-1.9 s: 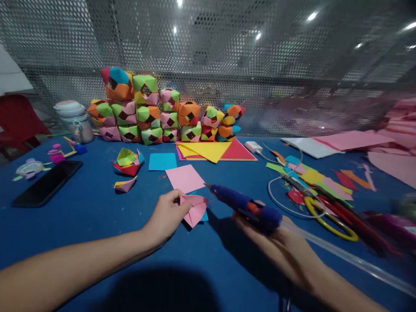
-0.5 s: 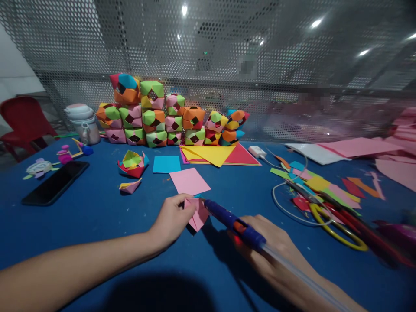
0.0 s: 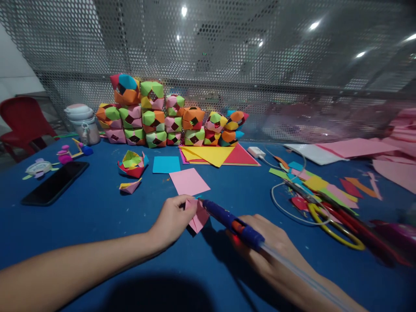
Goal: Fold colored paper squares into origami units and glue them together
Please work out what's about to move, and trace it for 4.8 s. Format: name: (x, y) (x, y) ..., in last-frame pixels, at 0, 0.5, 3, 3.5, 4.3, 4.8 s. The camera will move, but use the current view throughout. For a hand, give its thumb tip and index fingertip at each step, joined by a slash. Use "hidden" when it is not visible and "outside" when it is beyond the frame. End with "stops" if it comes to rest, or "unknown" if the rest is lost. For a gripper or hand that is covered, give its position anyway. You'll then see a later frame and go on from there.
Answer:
blue hot glue gun: (236, 225) (238, 225) (243, 199) stops
pink and blue origami unit: (198, 215) (199, 215) (210, 223) (207, 228) (208, 234) (208, 229)
left hand: (198, 205)/(204, 207) (198, 206)/(204, 207) (204, 208)/(202, 208) (204, 210)/(204, 215) (208, 215)/(206, 218) (208, 211)/(205, 216)
right hand: (237, 232)/(238, 241) (239, 232)/(238, 240) (217, 213)/(216, 213) (220, 219)/(210, 223) (211, 220)/(210, 220) (213, 216)/(209, 216)

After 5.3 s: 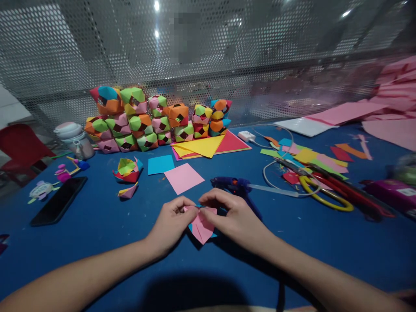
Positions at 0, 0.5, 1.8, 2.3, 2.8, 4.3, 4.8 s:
pink and blue origami unit: (202, 224) (201, 227) (203, 232) (200, 225) (207, 232) (204, 217) (205, 214)
left hand: (199, 209)/(198, 214) (197, 208)/(198, 214) (201, 215)/(202, 217) (196, 208)/(197, 212) (202, 212)/(207, 219) (198, 209)/(195, 213) unknown
right hand: (205, 209)/(200, 209) (203, 208)/(197, 208) (208, 216)/(206, 221) (207, 202)/(199, 203) (207, 211)/(200, 215) (202, 206)/(198, 205) (202, 203)/(201, 205)

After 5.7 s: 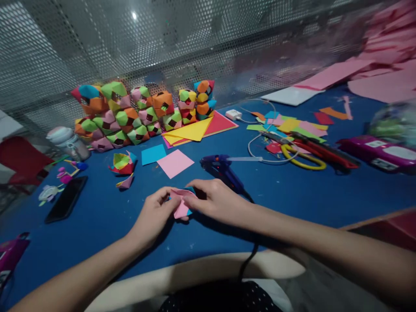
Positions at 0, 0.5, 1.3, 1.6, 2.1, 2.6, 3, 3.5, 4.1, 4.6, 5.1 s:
blue hot glue gun: (219, 165) (219, 165) (219, 165) (219, 173) (220, 191) (215, 199) (212, 201) (216, 200) (214, 198) (213, 200) (215, 186)
pink and blue origami unit: (183, 204) (190, 209) (188, 202) (189, 202) (185, 200) (185, 202) (185, 203) (184, 204) (183, 202) (183, 204) (181, 208)
left hand: (182, 197)/(185, 196) (190, 196)/(195, 198) (185, 192)/(188, 192) (184, 193)/(188, 195) (181, 191)/(185, 191) (181, 192)/(182, 196) (182, 192)/(184, 197) (181, 193)/(183, 198) (179, 191)/(181, 197) (179, 192)/(182, 196) (177, 196)/(177, 200)
right hand: (187, 196)/(194, 203) (194, 197)/(196, 207) (228, 179)/(230, 174) unknown

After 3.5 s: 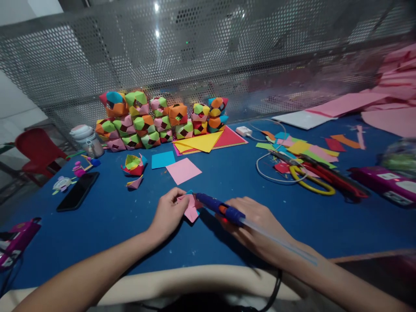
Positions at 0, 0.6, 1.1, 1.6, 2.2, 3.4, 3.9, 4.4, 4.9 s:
blue hot glue gun: (222, 209) (220, 207) (219, 208) (222, 195) (224, 183) stops
pink and blue origami unit: (191, 208) (190, 207) (189, 208) (188, 211) (197, 226) (199, 230) stops
left hand: (189, 197)/(190, 202) (187, 195)/(189, 201) (187, 196)/(189, 201) (186, 199)/(185, 203) (196, 211)/(194, 216) (197, 213)/(201, 218) (194, 217)/(196, 218) (197, 213)/(196, 215) (194, 214)/(193, 217)

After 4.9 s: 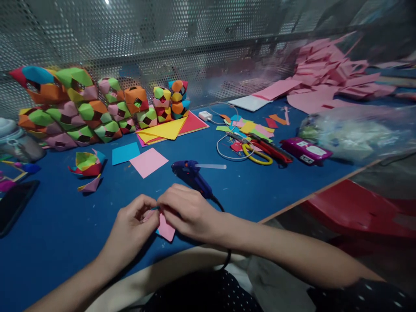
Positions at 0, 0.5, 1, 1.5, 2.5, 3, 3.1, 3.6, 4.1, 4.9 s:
pink and blue origami unit: (165, 226) (161, 212) (154, 211) (156, 212) (144, 208) (135, 203) (124, 205) (111, 216) (108, 220) (132, 245)
pink and yellow origami unit: (90, 185) (90, 185) (90, 185) (90, 185) (90, 185) (90, 185) (90, 185) (90, 185) (96, 196) (106, 222)
left hand: (158, 211)/(159, 215) (155, 207)/(151, 203) (151, 204)/(148, 203) (151, 202)/(153, 204) (144, 201)/(147, 198) (131, 205)/(140, 193) (123, 203)/(132, 193) (87, 208)/(99, 202) (85, 202)/(90, 201) (96, 218)/(105, 202)
right hand: (164, 210)/(159, 213) (162, 200)/(158, 203) (164, 205)/(163, 209) (172, 196)/(169, 208) (199, 200)/(203, 207) (185, 187)/(199, 192) (185, 189)/(200, 194) (173, 227)/(181, 226) (116, 207)/(122, 211) (157, 241)/(146, 221)

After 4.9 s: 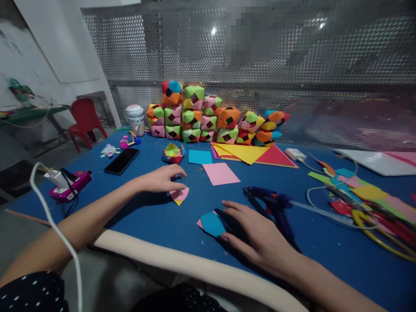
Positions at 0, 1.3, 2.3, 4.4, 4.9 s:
pink and blue origami unit: (212, 224) (224, 191) (215, 194) (170, 165) (170, 165)
pink and yellow origami unit: (179, 195) (199, 190) (199, 194) (158, 167) (158, 167)
pink paper square: (221, 173) (221, 173) (221, 173) (221, 180) (231, 189)
left hand: (185, 188)/(189, 180) (199, 200)/(208, 181) (200, 210)/(210, 183) (215, 180)/(214, 175) (216, 194)/(228, 182)
right hand: (228, 235)/(223, 213) (234, 202)/(228, 185) (226, 203)/(218, 187) (292, 215)/(316, 228) (241, 192)/(233, 190)

